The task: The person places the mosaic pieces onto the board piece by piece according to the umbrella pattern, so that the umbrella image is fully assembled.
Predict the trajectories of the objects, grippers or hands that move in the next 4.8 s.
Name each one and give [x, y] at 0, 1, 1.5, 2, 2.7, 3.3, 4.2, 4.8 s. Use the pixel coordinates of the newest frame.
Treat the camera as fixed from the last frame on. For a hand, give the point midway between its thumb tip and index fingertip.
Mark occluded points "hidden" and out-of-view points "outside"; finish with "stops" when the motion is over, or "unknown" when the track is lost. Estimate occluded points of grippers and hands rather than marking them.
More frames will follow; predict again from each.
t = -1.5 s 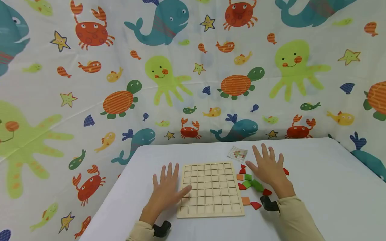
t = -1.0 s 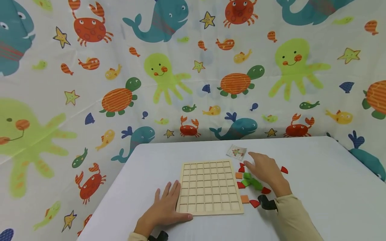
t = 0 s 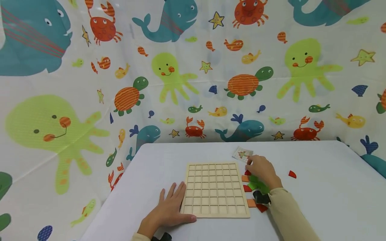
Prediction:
red triangle tile: hidden hidden hidden [251, 167] [253, 165] [235, 160] [212, 167] [212, 170]
right hand: [245, 168] [246, 169] [249, 166] [250, 169] [250, 169] [232, 161] [209, 167] [209, 169]

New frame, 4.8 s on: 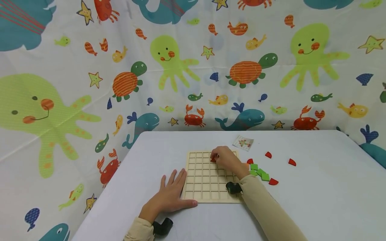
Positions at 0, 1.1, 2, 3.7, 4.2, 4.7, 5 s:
red quarter-circle tile: [268, 155] [268, 155] hidden [247, 145] [233, 147] [220, 151] [213, 156]
right hand: [210, 159] [221, 149] [265, 154] [244, 144] [230, 145] [217, 149] [210, 154]

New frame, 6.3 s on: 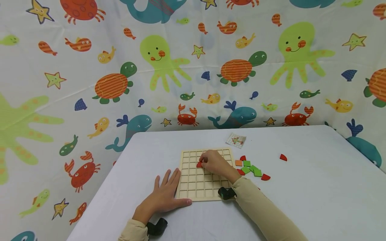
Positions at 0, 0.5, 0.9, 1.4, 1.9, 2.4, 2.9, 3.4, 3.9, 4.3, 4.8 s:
green square tile: [247, 163] [247, 163] [247, 163] [247, 163] [247, 163] [247, 163] [248, 160] [250, 157] [252, 154] [242, 145] [228, 146]
right hand: [197, 164] [197, 165] [199, 163] [211, 152] [230, 153] [243, 162] [245, 163] [249, 160] [250, 153] [240, 144] [225, 145]

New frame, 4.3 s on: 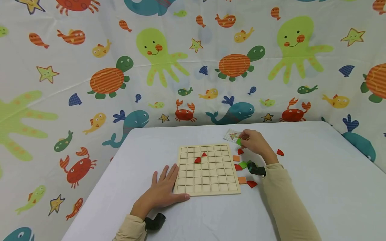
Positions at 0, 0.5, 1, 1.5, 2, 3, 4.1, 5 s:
green square tile: [239, 141] [225, 142] [215, 149] [207, 156] [205, 159] stops
right hand: [237, 140] [223, 141] [212, 148] [204, 154] [201, 158] [200, 159] [219, 145] [241, 152]

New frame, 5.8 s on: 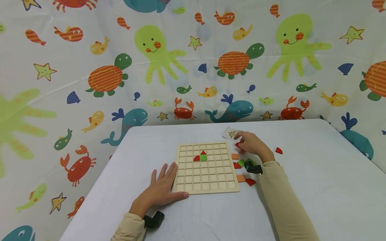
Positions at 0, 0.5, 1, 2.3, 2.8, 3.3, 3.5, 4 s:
red quarter-circle tile: [238, 145] [230, 141] [215, 149] [209, 157] stops
right hand: [234, 144] [226, 141] [214, 149] [209, 157] [208, 156] [215, 152] [223, 148] [241, 139]

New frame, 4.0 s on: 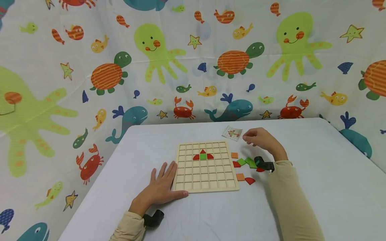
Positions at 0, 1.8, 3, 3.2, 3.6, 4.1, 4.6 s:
red quarter-circle tile: hidden hidden [206, 149] [203, 152] [197, 156] [191, 159] [188, 163]

